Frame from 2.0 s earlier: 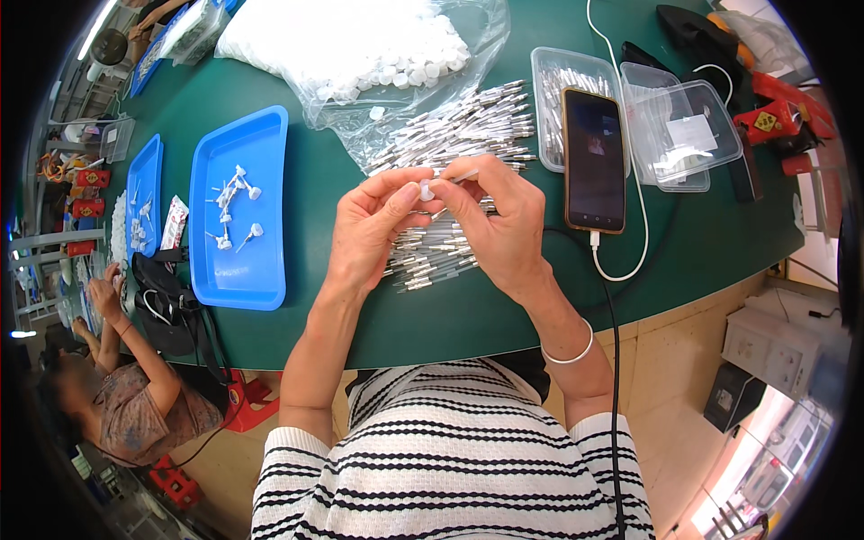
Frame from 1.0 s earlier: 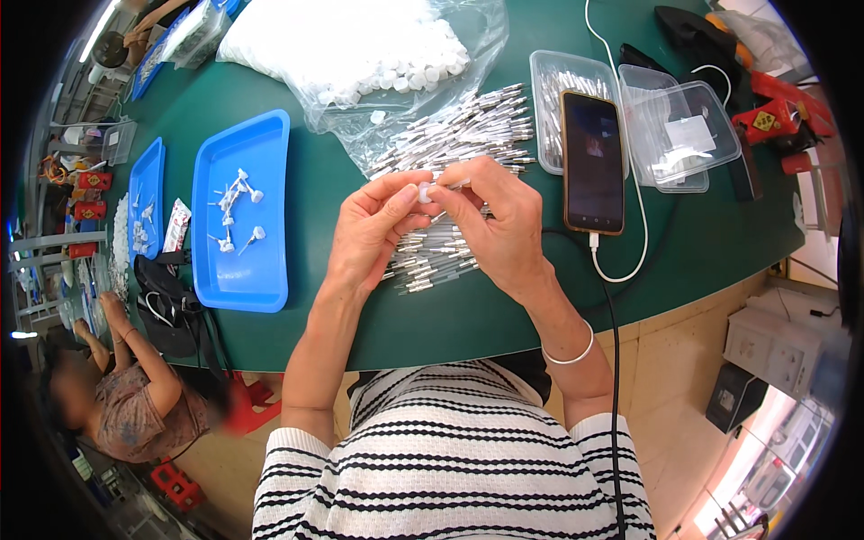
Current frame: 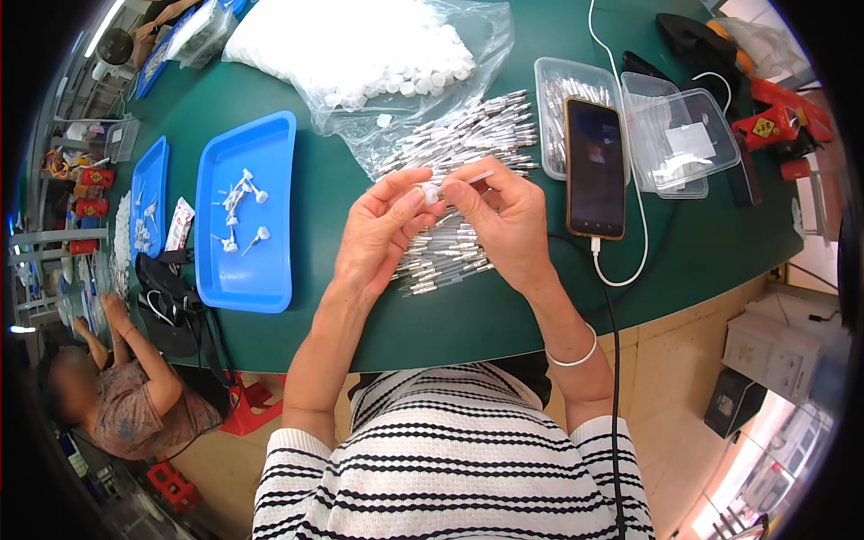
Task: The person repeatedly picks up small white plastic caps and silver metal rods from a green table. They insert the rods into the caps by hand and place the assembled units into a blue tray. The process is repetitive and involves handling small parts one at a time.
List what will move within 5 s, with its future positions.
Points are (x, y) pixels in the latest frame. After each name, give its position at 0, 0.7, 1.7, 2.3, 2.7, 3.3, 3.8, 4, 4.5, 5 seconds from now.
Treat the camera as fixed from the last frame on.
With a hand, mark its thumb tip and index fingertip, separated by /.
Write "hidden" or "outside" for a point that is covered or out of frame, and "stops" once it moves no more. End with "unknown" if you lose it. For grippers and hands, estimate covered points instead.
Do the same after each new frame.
thin silver rod: (471, 181) (463, 188) (451, 201) hidden hidden hidden hidden hidden hidden hidden
left hand: (417, 193)/(425, 176) (415, 198)/(419, 173) (423, 212)/(412, 185) (429, 216)/(421, 193) (420, 205)/(410, 192) (418, 198)/(415, 191) (408, 189)/(411, 181) (417, 185)/(413, 179) (409, 189)/(411, 192) (414, 183)/(417, 185)
right hand: (448, 189)/(449, 187) (448, 193)/(443, 185) (438, 201)/(436, 196) (439, 204)/(427, 200) (443, 197)/(441, 177) (443, 198)/(443, 181) (445, 198)/(447, 182) (443, 200)/(444, 184) (440, 205)/(441, 190) (447, 204)/(448, 186)

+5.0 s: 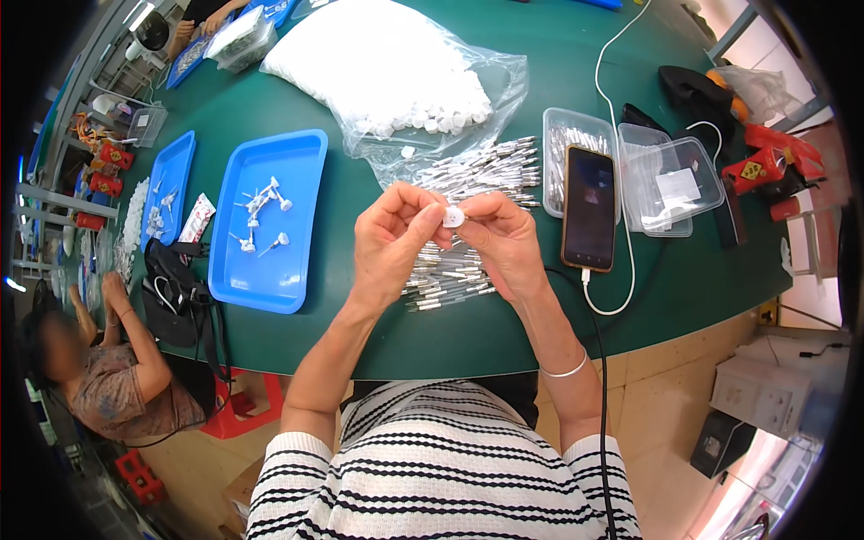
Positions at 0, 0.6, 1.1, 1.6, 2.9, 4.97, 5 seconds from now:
white plastic cap: (452, 216) (451, 216) (429, 228) hidden (300, 242) stops
thin silver rod: hidden hidden (447, 221) hidden (289, 253) stops
white plastic cap: (408, 151) (408, 151) (408, 151) (408, 151) hidden (441, 208) (441, 208)
thin silver rod: hidden hidden hidden hidden (494, 175) (489, 198) (489, 198)
left hand: (436, 206)/(438, 208) (436, 216)/(444, 224) (408, 214)/(418, 230) (310, 231)/(305, 226) (404, 150)/(396, 146) (427, 205)/(439, 196) (427, 205)/(439, 196)
right hand: (460, 227)/(463, 212) (459, 229)/(463, 213) (454, 230)/(453, 208) (469, 242)/(463, 239) (481, 176)/(471, 175) (472, 200)/(472, 195) (470, 201)/(471, 196)

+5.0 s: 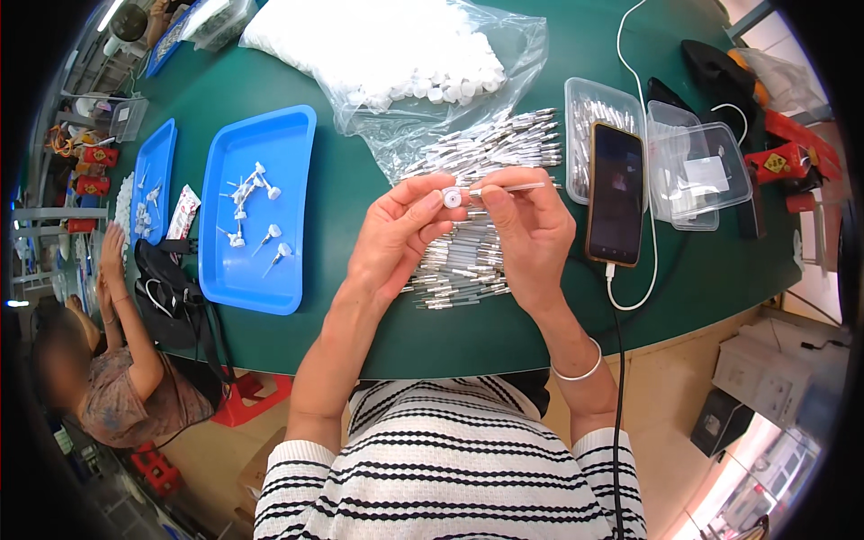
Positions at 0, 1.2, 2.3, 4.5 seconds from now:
thin silver rod: (510, 188) (497, 196) stops
right hand: (487, 191)/(489, 184) (474, 199)/(484, 194) stops

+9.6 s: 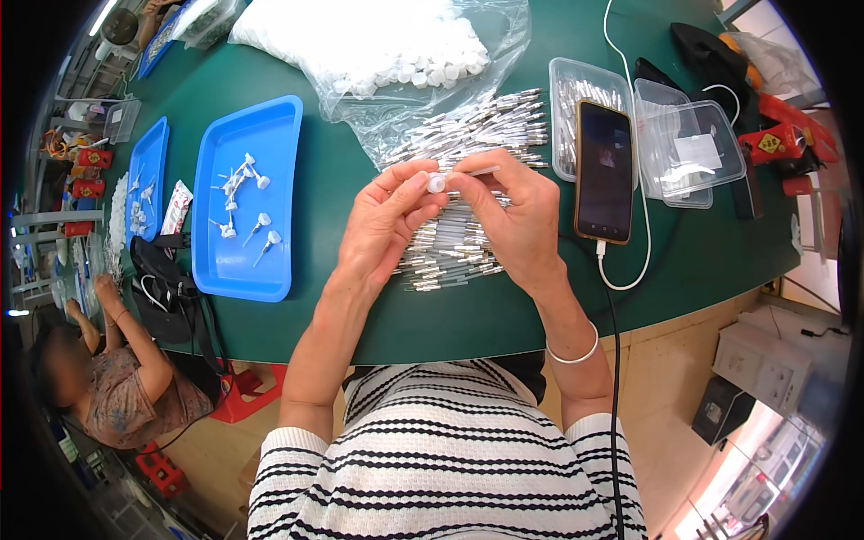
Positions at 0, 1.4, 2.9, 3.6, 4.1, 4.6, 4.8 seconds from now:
thin silver rod: (473, 173) (468, 177) (473, 182) (454, 185) (447, 192) hidden hidden
left hand: (418, 175)/(432, 167) (422, 180)/(438, 170) (429, 186)/(429, 161) (429, 192)/(430, 171) (425, 199)/(428, 178) (439, 209)/(438, 179) (438, 216)/(440, 186)
right hand: (454, 181)/(462, 174) (452, 182)/(465, 181) (462, 187)/(457, 175) (459, 191)/(466, 189) (451, 198)/(461, 201) (454, 197)/(451, 201) (455, 200)/(449, 205)

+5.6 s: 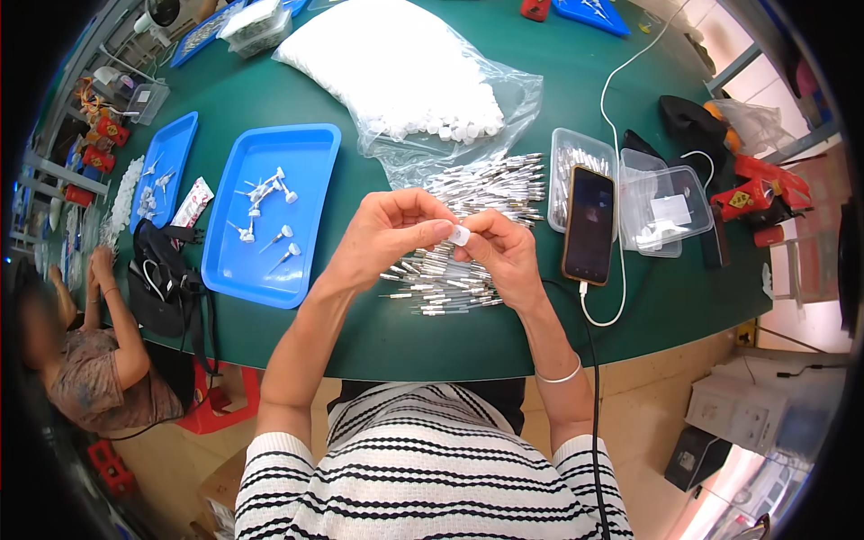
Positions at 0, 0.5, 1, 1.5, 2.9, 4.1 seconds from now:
white plastic cap: (459, 235) (469, 221) (466, 216) (467, 218) (460, 227) (458, 229)
left hand: (447, 228)/(449, 224) (460, 215)/(458, 214) (449, 219)/(451, 205) (449, 219)/(458, 211) (445, 223)/(439, 221) (450, 233)/(442, 225)
right hand: (466, 240)/(457, 234) (474, 231)/(467, 228) stops

